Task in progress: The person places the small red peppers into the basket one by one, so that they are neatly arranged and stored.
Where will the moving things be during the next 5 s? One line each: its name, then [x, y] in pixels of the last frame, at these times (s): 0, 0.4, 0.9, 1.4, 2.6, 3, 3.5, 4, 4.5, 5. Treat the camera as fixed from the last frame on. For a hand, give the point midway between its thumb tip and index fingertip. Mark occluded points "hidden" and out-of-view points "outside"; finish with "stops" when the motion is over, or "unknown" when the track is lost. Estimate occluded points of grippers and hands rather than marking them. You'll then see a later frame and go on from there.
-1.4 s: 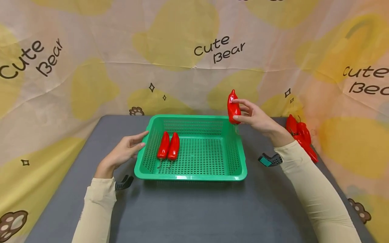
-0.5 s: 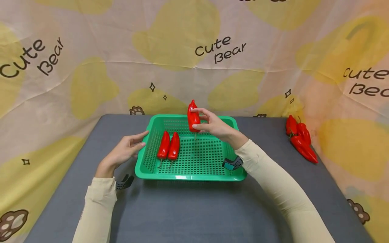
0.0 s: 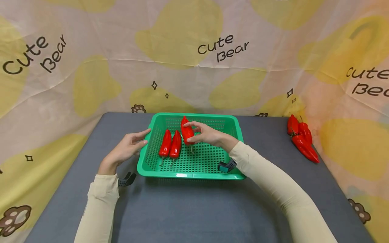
small red pepper: [187, 132] [186, 137] [188, 141] [187, 144] stops
right hand: [183, 133] [182, 139] [183, 144] [182, 147] [183, 144] [188, 138] [193, 131] [204, 125] [221, 120] [239, 122]

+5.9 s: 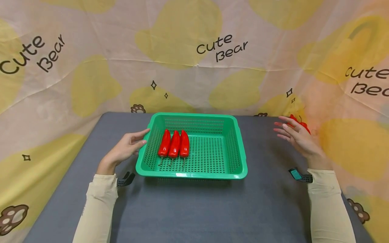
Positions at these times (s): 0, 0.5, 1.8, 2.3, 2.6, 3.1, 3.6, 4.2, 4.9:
small red pepper: [304, 148] [304, 147] [294, 155] [284, 150] [279, 148] [274, 148] [275, 144] [279, 140] [277, 136]
right hand: [279, 122] [299, 126] [290, 145] [288, 150] [287, 151] [279, 151] [276, 144] [277, 137] [275, 134]

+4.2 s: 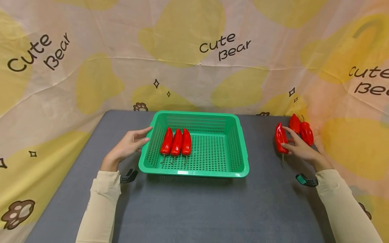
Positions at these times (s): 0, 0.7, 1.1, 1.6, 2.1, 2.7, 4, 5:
small red pepper: [281, 139] [279, 135] [279, 127] [273, 121] [256, 113] [230, 114] [199, 133] [197, 141]
right hand: [279, 137] [277, 133] [276, 125] [271, 117] [253, 112] [225, 115] [192, 134] [192, 141]

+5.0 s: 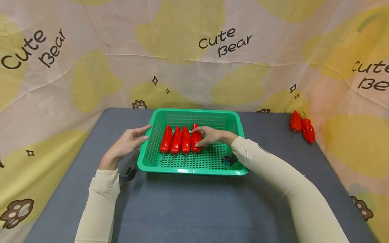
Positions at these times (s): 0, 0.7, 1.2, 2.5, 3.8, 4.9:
right hand: [191, 140] [191, 139] [191, 134] [229, 101] [284, 110] [290, 116]

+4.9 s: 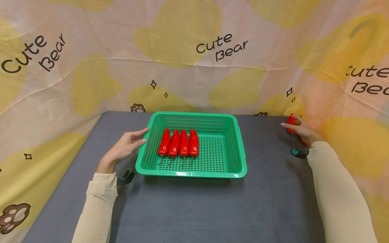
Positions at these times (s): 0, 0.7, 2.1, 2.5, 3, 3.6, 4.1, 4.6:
small red pepper: [292, 124] [291, 123] [284, 128] [279, 115] [260, 104] [233, 107] [222, 112] [212, 117]
right hand: [286, 119] [285, 124] [281, 124] [275, 112] [260, 99] [232, 102] [219, 108] [209, 113]

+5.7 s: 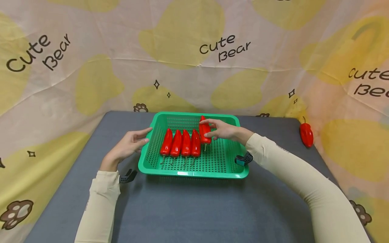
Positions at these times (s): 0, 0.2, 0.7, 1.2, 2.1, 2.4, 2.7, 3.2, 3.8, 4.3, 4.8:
small red pepper: [205, 130] [206, 133] [207, 138] [208, 141] [206, 143] stops
right hand: [200, 130] [201, 132] [202, 139] [202, 141] [200, 143] [200, 143] [200, 143] [202, 141] [208, 129] [219, 117] [233, 108]

